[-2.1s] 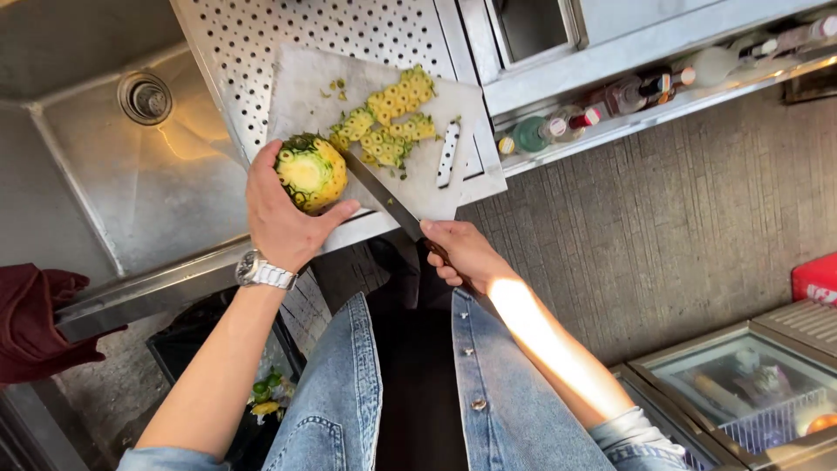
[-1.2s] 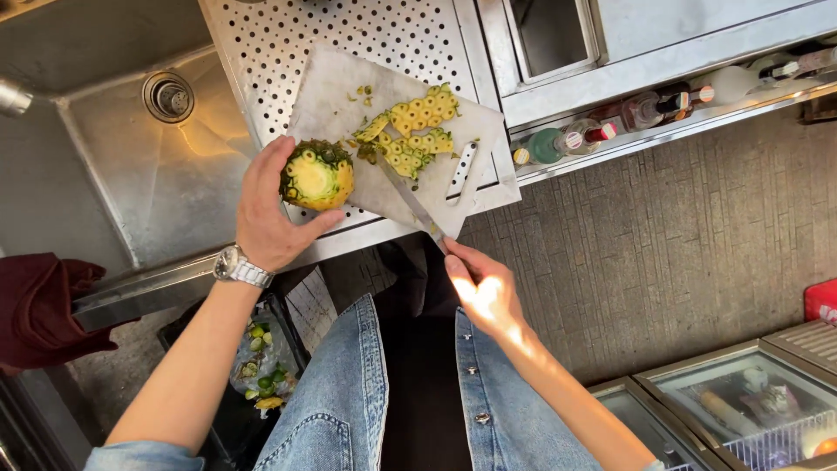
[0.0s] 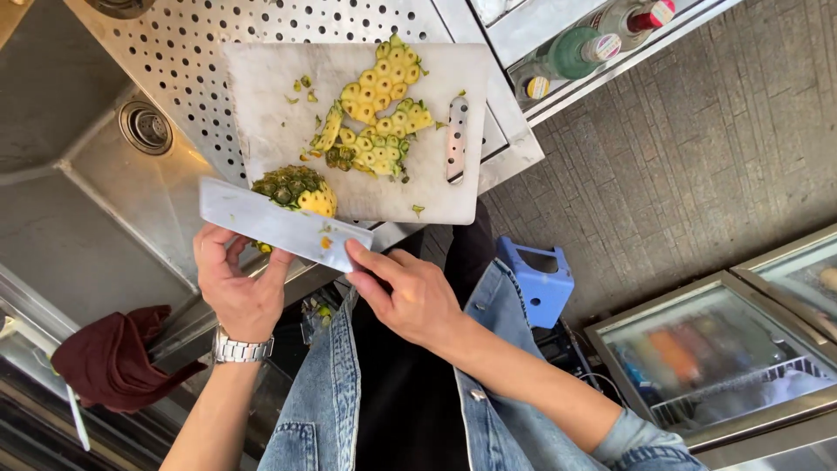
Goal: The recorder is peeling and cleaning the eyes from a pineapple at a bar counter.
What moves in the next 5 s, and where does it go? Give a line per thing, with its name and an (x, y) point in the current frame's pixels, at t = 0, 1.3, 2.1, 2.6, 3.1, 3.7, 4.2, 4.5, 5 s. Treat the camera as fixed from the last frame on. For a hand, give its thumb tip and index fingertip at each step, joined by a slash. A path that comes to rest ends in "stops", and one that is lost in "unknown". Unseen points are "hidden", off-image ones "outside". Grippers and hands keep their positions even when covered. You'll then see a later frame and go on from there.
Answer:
small pineapple: (293, 203) (285, 212) (284, 213) (282, 213) (274, 222) (272, 219) (251, 196) (242, 200) (243, 194)
broad knife with wooden handle: (301, 230) (307, 193) (327, 193) (371, 205) (390, 221) (379, 192) (403, 221) (399, 215) (429, 249)
pile of pineapple peel strips: (374, 115) (374, 115) (374, 115) (374, 115) (374, 115) (388, 101) (393, 106) (386, 113) (379, 110)
left hand: (289, 238)/(244, 216) (291, 239)/(238, 208) (291, 242)/(238, 211) (291, 239)/(237, 208) (289, 237)/(241, 210) (311, 232)/(237, 186) (282, 233)/(235, 155) (271, 233)/(204, 171) (278, 226)/(205, 170)
right hand: (353, 280)/(351, 244) (357, 236)/(354, 218) (371, 227)/(370, 217) (404, 235)/(402, 244) (428, 242)/(441, 266) (414, 218)/(413, 235) (439, 229)/(439, 260) (433, 250)/(427, 250) (458, 309)/(473, 276)

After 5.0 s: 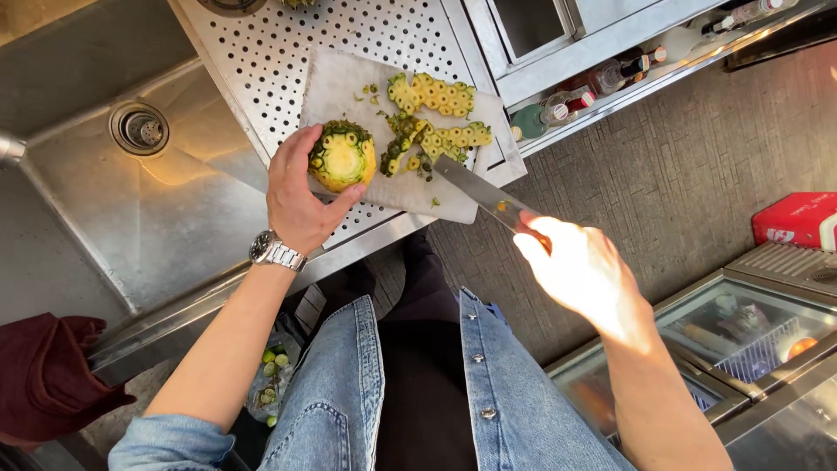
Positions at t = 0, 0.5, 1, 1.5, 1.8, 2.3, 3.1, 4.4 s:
broad knife with wooden handle: (494, 201) (376, 181) (428, 198) (375, 182) (375, 188) (353, 161) (358, 154) (369, 154)
pile of pineapple peel strips: (429, 123) (429, 123) (429, 119) (445, 108) stops
left hand: (360, 189)/(318, 132) (353, 183)/(316, 143) (354, 183)/(314, 138) (332, 175)/(308, 145) (334, 177)/(307, 144) (338, 178)/(308, 147) (338, 179)/(306, 146) (333, 176)/(299, 143)
right hand: (522, 241)/(524, 226) (412, 237)/(415, 209) (452, 240)/(436, 231) (411, 234)/(412, 202) (406, 238)/(410, 206) (392, 214)/(395, 184) (400, 199)/(396, 181) (406, 181)/(398, 181)

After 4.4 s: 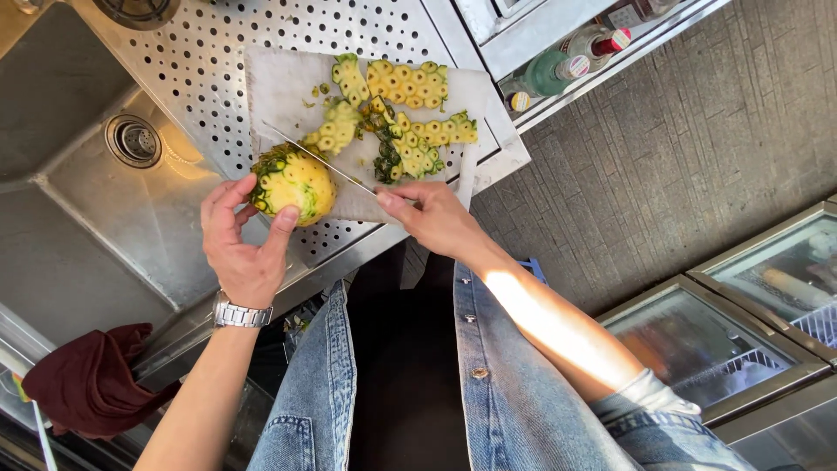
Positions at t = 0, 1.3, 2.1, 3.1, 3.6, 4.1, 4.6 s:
small pineapple: (293, 186) (315, 197) (321, 177) (316, 181) (317, 186) (315, 182) (311, 182)
broad knife with wooden handle: (337, 171) (420, 210) (363, 220) (334, 178) (356, 182) (335, 162) (348, 162)
pile of pineapple peel strips: (395, 118) (400, 115) (414, 98) stops
left hand: (294, 208)/(251, 177) (335, 212)/(291, 154) (313, 211)/(283, 176) (312, 209)/(275, 173) (312, 211)/(276, 178) (307, 210)/(271, 181) (306, 210)/(269, 181)
right hand: (380, 200)/(378, 194) (458, 226)/(465, 253) (399, 269)/(404, 237) (383, 225)/(380, 200) (406, 225)/(403, 207) (378, 194)/(374, 187) (384, 188)/(382, 200)

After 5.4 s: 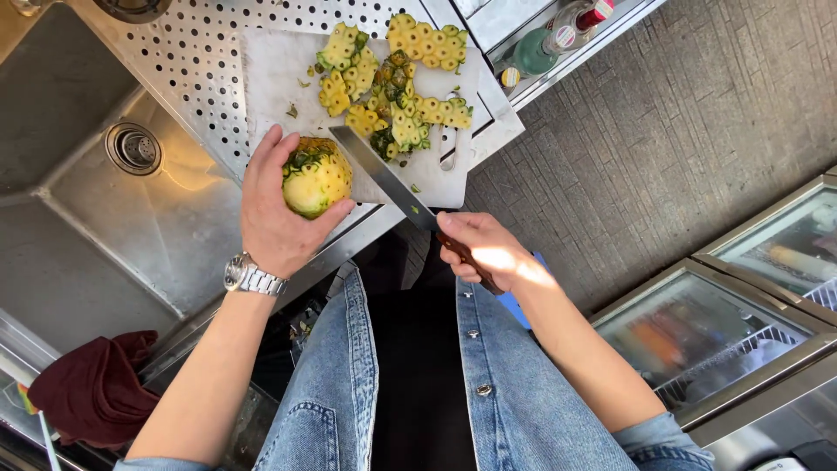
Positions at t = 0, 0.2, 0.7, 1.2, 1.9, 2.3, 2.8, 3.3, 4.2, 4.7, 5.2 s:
broad knife with wooden handle: (399, 194) (365, 197) (334, 192) (323, 185) (302, 153) (312, 155) (342, 160) (338, 150) (361, 187) (358, 216) (330, 191)
left hand: (343, 203)/(300, 144) (325, 199)/(285, 163) (319, 202)/(288, 181) (312, 203)/(279, 182) (311, 203)/(270, 171) (310, 203)/(270, 170) (307, 204)/(265, 170) (308, 207)/(266, 172) (324, 211)/(278, 172) (305, 207)/(269, 173) (306, 205)/(270, 189)
right hand: (443, 215)/(433, 230) (410, 246)/(409, 214) (379, 235)/(381, 199) (376, 226)/(376, 191) (363, 195)/(361, 172) (367, 189)/(364, 173) (391, 185)/(388, 179) (381, 173)/(390, 187) (407, 235)/(407, 203) (405, 260)/(403, 224) (386, 233)/(384, 197)

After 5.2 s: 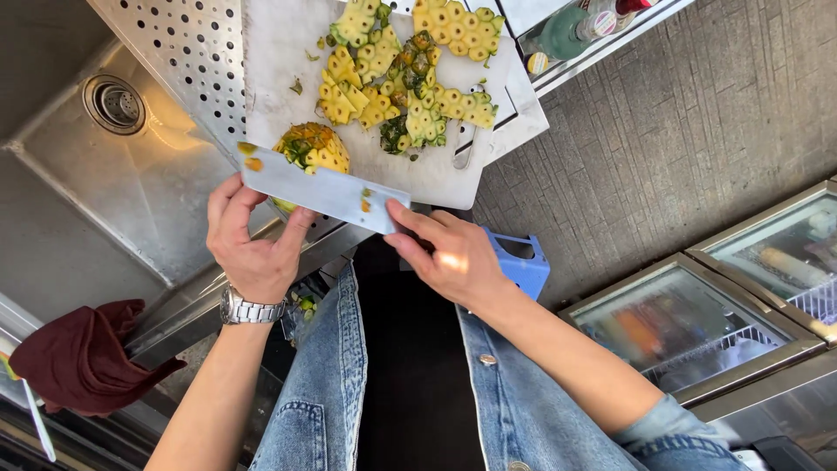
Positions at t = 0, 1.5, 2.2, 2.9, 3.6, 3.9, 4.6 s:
small pineapple: (310, 162) (306, 168) (304, 166) (328, 200) (335, 183) (333, 184) (325, 189)
broad knife with wooden handle: (336, 195) (326, 149) (386, 162) (426, 211) (332, 210) (363, 221) (367, 189)
left hand: (307, 205)/(267, 186) (311, 203)/(266, 167) (316, 200)/(268, 170) (351, 238)/(302, 175) (333, 222)/(303, 203) (330, 225)/(300, 204) (329, 223)/(294, 196)
right hand: (394, 244)/(395, 204) (374, 180)/(373, 168) (438, 193)/(437, 210) (475, 255)/(465, 234) (378, 262)/(381, 221) (404, 267)/(404, 228) (414, 234)/(410, 207)

